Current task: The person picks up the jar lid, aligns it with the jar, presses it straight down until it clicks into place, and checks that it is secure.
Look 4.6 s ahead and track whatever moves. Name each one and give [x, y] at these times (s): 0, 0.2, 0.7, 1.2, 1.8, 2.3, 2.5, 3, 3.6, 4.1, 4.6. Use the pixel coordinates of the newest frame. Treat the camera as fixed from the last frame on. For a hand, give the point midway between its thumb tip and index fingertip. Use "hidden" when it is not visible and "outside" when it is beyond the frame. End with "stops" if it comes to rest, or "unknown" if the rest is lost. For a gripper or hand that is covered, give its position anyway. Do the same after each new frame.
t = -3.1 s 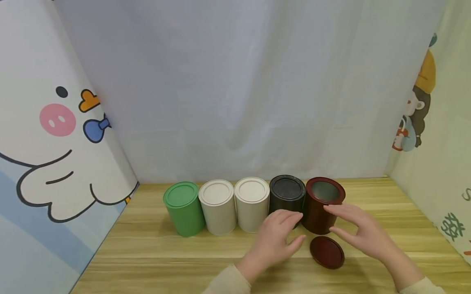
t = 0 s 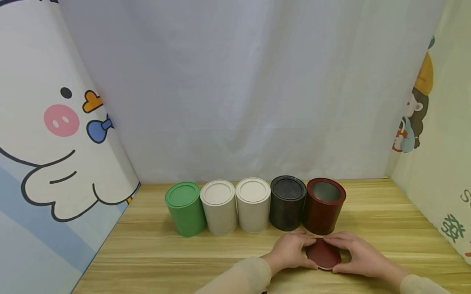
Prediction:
dark red round lid: [324, 254] [324, 254] [325, 252] [327, 248] [328, 243] [328, 236] [329, 233] [330, 220] [331, 200] [329, 191] [327, 189]
left hand: [310, 246] [310, 247] [312, 245] [313, 240] [314, 236] [314, 230] [314, 226] [314, 214] [312, 198] [310, 190] [308, 189]
right hand: [317, 246] [318, 246] [321, 244] [325, 242] [324, 239] [325, 232] [325, 228] [326, 217] [326, 200] [323, 191] [322, 188]

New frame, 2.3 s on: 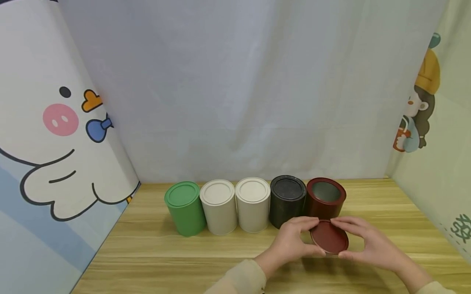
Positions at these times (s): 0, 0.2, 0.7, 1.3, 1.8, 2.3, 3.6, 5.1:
dark red round lid: [329, 237] [330, 233] [331, 220] [332, 200] [330, 191] stops
left hand: [314, 230] [314, 226] [315, 214] [313, 197] [310, 190] [309, 188] [313, 202] [311, 201]
right hand: [326, 233] [326, 228] [326, 217] [326, 199] [324, 190] [322, 188] [321, 184] [320, 189]

